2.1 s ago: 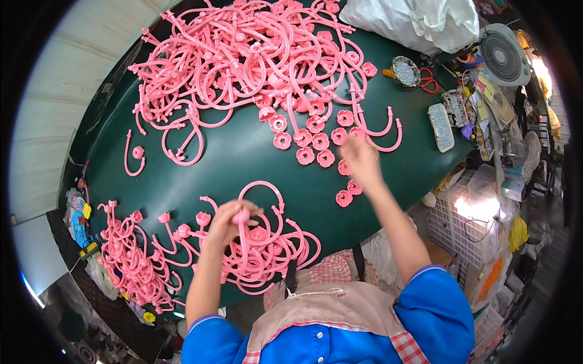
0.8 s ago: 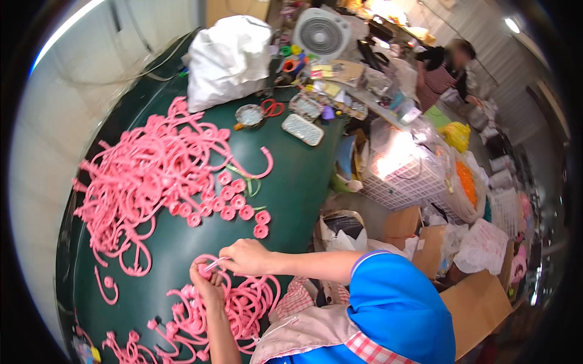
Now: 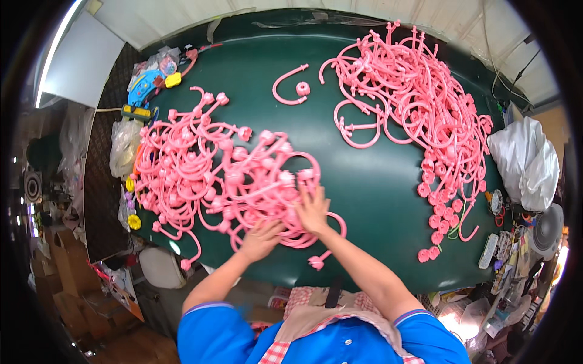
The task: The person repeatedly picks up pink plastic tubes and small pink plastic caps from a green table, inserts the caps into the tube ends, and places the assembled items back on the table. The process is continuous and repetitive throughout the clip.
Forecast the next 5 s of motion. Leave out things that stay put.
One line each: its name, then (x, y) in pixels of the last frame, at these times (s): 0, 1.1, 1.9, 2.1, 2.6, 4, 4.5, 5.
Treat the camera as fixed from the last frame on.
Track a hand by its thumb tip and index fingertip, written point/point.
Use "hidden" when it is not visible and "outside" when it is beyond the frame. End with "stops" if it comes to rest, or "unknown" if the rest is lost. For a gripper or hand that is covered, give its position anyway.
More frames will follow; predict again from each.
pink curved tube: (276, 86) (378, 156) (414, 210) (419, 216) (427, 221) stops
pink curved tube: hidden (453, 200) (442, 262) (431, 262) (438, 259) (423, 280) stops
pink curved tube: hidden hidden hidden hidden hidden (506, 223) (455, 279) (439, 282)
pink flower-shaped cap: (302, 88) hidden (395, 220) (395, 225) (422, 239) (375, 288) stops
pink flower-shaped cap: hidden hidden hidden hidden hidden (410, 225) (408, 250) (381, 250)
left hand: (274, 244)/(279, 237) (367, 190)/(376, 178) (394, 226)/(393, 216) (400, 227)/(393, 222) (425, 223)/(426, 227) (412, 226)/(406, 223) (413, 239)/(411, 242) (414, 235)/(418, 226)
right hand: (291, 205)/(303, 184) (483, 192)/(473, 190) (470, 262)/(463, 257) (442, 260)/(457, 263) (454, 267)/(454, 264) (459, 226)/(462, 218) (409, 282)/(411, 272) (453, 199)/(452, 201)

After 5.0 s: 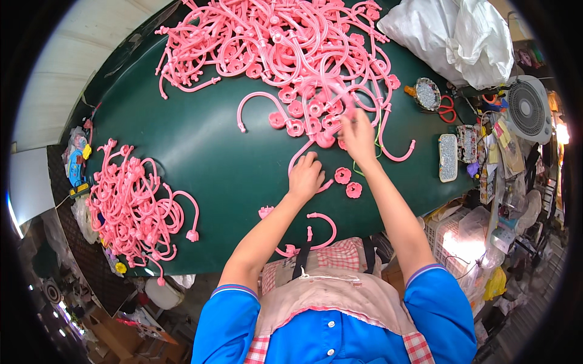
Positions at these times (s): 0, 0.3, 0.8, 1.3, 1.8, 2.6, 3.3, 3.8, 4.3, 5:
pink curved tube: (294, 159) (294, 159) (294, 159) (301, 155) (331, 162) (297, 202) (263, 190) hidden hidden hidden
pink curved tube: (343, 93) (400, 124) (337, 156) (270, 247) (270, 247) hidden hidden hidden hidden hidden
pink curved tube: (258, 94) (258, 94) (258, 94) (258, 94) (258, 94) (258, 94) (261, 110) (314, 130) hidden hidden
pink curved tube: hidden hidden hidden hidden hidden hidden hidden hidden (319, 95) (384, 131)
pink flower-shaped cap: (325, 139) (322, 152) (315, 177) hidden hidden hidden hidden hidden hidden hidden
pink flower-shaped cap: hidden hidden (295, 126) (295, 126) (291, 144) (274, 174) (276, 229) (276, 229) hidden hidden
pink flower-shaped cap: (277, 120) (277, 120) (277, 120) (277, 120) (277, 120) (277, 120) (277, 144) (284, 168) (254, 190) (254, 190)
pink flower-shaped cap: hidden hidden hidden hidden hidden hidden hidden (353, 188) (353, 188) (324, 161)
left hand: (321, 175)/(318, 164) (331, 154)/(334, 136) (311, 156)/(319, 168) (267, 174)/(257, 158) (302, 148)/(286, 130) (270, 164)/(284, 163) (283, 150)/(275, 138) (282, 150)/(293, 160) (313, 196)/(314, 166) (316, 144)/(330, 156)
right hand: (342, 117)/(345, 119) (383, 151)/(378, 151) (338, 182)/(338, 178) (299, 171)/(303, 165) (345, 172)/(334, 174) (306, 218)/(296, 224) (290, 132)/(297, 127) (299, 166)/(300, 165) (318, 108)/(324, 104) (349, 163)/(347, 159)

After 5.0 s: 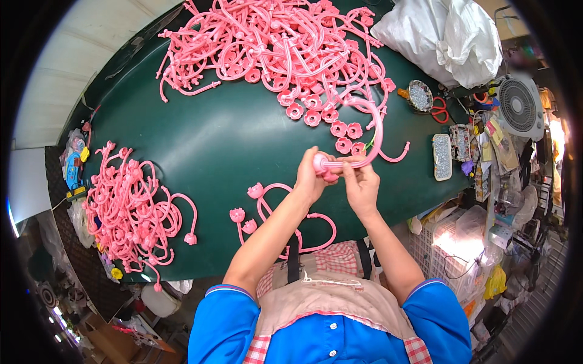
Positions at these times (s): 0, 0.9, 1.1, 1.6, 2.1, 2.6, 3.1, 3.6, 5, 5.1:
pink curved tube: hidden (349, 115) (331, 161) (215, 200) stops
pink curved tube: hidden hidden hidden hidden (386, 67) (325, 155) hidden hidden hidden hidden
pink curved tube: hidden hidden hidden hidden hidden hidden (390, 75) (407, 90) hidden hidden
pink curved tube: hidden hidden hidden hidden hidden hidden hidden hidden (400, 130) (399, 143)
pink flower-shaped cap: (331, 176) (293, 155) (314, 154) (245, 168) (245, 168) (245, 168) (245, 168) (245, 168) hidden hidden
pink flower-shaped cap: hidden hidden hidden hidden hidden (287, 120) (301, 157) (293, 164) hidden hidden
left hand: (313, 147)/(327, 158) (288, 141)/(299, 147) (304, 134)/(316, 140) (305, 153)/(300, 130) (313, 124)/(306, 119) (307, 135)/(323, 139) (306, 152)/(299, 129) (294, 153)/(290, 151) (334, 167)/(330, 151) (326, 159)/(318, 149)
right hand: (345, 163)/(343, 159) (356, 123)/(353, 110) (335, 167)/(337, 162) (321, 62)/(320, 69) (388, 55)/(390, 52) (323, 158)/(335, 161) (370, 99)/(375, 95) (371, 119)/(365, 121) (405, 136)/(396, 143) (403, 150)/(392, 159)

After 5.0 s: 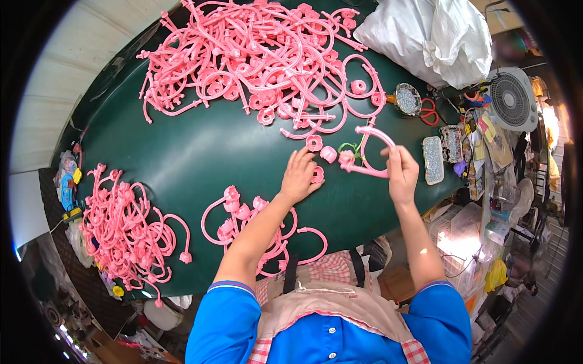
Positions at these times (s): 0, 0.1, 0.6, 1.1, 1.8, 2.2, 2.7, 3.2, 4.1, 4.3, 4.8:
pink curved tube: (387, 142) (386, 156) (357, 178) (289, 236) hidden hidden hidden hidden hidden hidden hidden
pink curved tube: hidden hidden hidden (331, 128) (374, 141) (323, 206) hidden hidden hidden hidden hidden
pink curved tube: hidden hidden hidden hidden hidden hidden (341, 116) (349, 183) hidden hidden hidden
pink curved tube: hidden hidden hidden hidden hidden hidden hidden hidden (346, 112) (364, 102) (380, 125)
pink flower-shaped cap: (316, 174) (306, 171) (301, 189) (244, 209) hidden hidden hidden hidden hidden hidden hidden
pink flower-shaped cap: hidden hidden (292, 164) (292, 164) (288, 172) (286, 196) hidden hidden hidden hidden hidden
pink flower-shaped cap: hidden (323, 164) (323, 164) (323, 164) (323, 164) (323, 164) (323, 164) (297, 178) (313, 218) stops
pink flower-shaped cap: hidden hidden hidden hidden hidden hidden hidden (309, 153) (311, 148) (304, 152) (299, 176)
left hand: (322, 179)/(316, 164) (313, 173)/(304, 163) (294, 180)/(309, 179) (250, 210)/(250, 200) (283, 157)/(295, 161) (283, 179)/(293, 184) (289, 205)/(291, 183) (312, 180)/(301, 172) (312, 161)/(315, 143) (310, 156)/(304, 146) (292, 161)/(303, 170)
right hand: (391, 148)/(383, 156) (390, 163)/(379, 173) (362, 192)/(354, 203) (322, 130)/(336, 109) (375, 133)/(372, 123) (320, 212)/(318, 209) (321, 140)/(322, 123) (354, 187)/(349, 180) (355, 125)/(361, 111) (368, 100)/(370, 105) (375, 120)/(375, 114)

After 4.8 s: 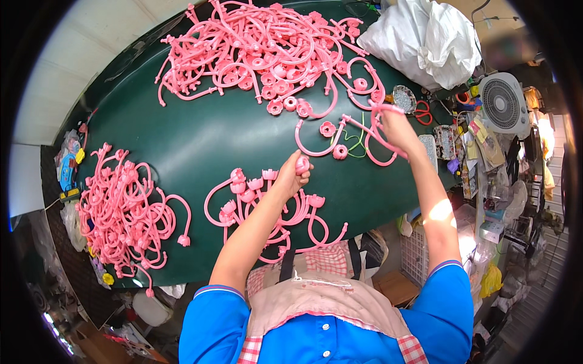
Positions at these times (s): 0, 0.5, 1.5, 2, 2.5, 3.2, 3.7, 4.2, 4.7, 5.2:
pink curved tube: (377, 118) (337, 168) hidden hidden hidden hidden hidden hidden hidden hidden
pink curved tube: hidden hidden (409, 148) (316, 185) (317, 244) hidden hidden hidden hidden hidden
pink curved tube: (316, 154) (316, 154) (316, 154) (316, 154) (316, 154) (316, 154) (316, 154) (313, 159) (309, 188) hidden
pink curved tube: (332, 106) (332, 106) (332, 106) (332, 106) (332, 106) (332, 106) (332, 106) (332, 106) (332, 106) (336, 159)
pink flower-shaped cap: (327, 129) (327, 129) (322, 155) hidden hidden hidden hidden hidden hidden hidden
pink flower-shaped cap: (340, 152) (340, 152) (340, 152) (340, 152) (340, 152) (341, 156) (289, 210) hidden hidden hidden
pink flower-shaped cap: hidden hidden (274, 108) (274, 108) (274, 108) hidden hidden (288, 149) hidden hidden
pink flower-shaped cap: hidden hidden (288, 105) (288, 105) (288, 105) (288, 105) (288, 105) (288, 105) (287, 127) (285, 148)
left hand: (297, 150)/(306, 159) (302, 150)/(315, 158) (326, 143)/(328, 139) (292, 150)/(304, 167) (297, 221)/(288, 206) (290, 140)/(290, 129) (281, 142)/(279, 136) (282, 135)/(299, 144) (294, 120)/(294, 105) (295, 145)/(285, 147)
right hand: (373, 113)/(373, 110) (336, 173)/(334, 166) (376, 159)/(370, 155) (323, 189)/(321, 179) (347, 164)/(343, 147) (350, 157)/(355, 160) (326, 191)/(331, 184) (310, 158)/(320, 160) (318, 155)/(323, 157) (334, 136)/(336, 129)

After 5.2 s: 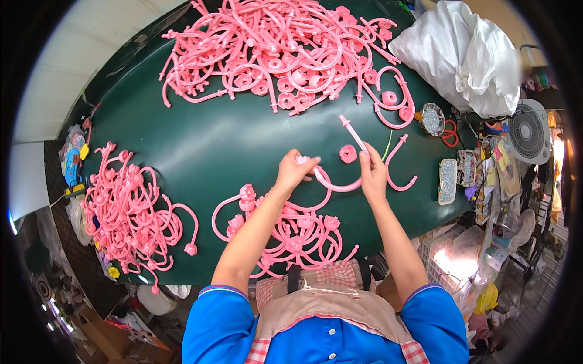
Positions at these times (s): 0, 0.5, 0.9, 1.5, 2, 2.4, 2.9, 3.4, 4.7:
pink curved tube: (393, 185) (393, 185) (410, 197) (445, 201) stops
pink curved tube: (358, 183) (326, 204) (327, 194) hidden hidden hidden hidden hidden hidden
pink curved tube: (397, 126) (397, 126) (397, 126) (379, 132) (366, 156) (309, 219) hidden hidden hidden
pink curved tube: (390, 69) (390, 69) (390, 69) (380, 77) (334, 132) (334, 132) (334, 132) (334, 132) (339, 113)
pink curved tube: hidden hidden hidden hidden (351, 173) (351, 173) (343, 160) (341, 147) hidden
pink flower-shaped cap: (303, 161) (313, 177) hidden hidden hidden hidden hidden hidden hidden
pink flower-shaped cap: (348, 154) (348, 154) (348, 154) (319, 171) (293, 187) hidden hidden hidden hidden
pink flower-shaped cap: (389, 98) (389, 98) (389, 98) (389, 98) (389, 98) (389, 98) (350, 131) (308, 166) hidden
green ribbon: (388, 144) (388, 144) (405, 174) (420, 197) (432, 217) (432, 217) (432, 217) (432, 217) hidden
left hand: (314, 158)/(303, 158) (307, 160)/(310, 158) (279, 183)/(279, 169) (294, 204)/(296, 189) (292, 171)/(299, 172) (309, 202)/(312, 210) (337, 156)/(337, 140) (292, 149)/(305, 153) (334, 188)/(337, 170)
right hand: (358, 155)/(360, 146) (324, 218)/(326, 201) (473, 183)/(467, 183) (386, 110)/(393, 103) (359, 156)/(361, 149) (317, 215)/(320, 210) (341, 164)/(343, 170) (341, 176)/(346, 172) (364, 139)/(367, 132)

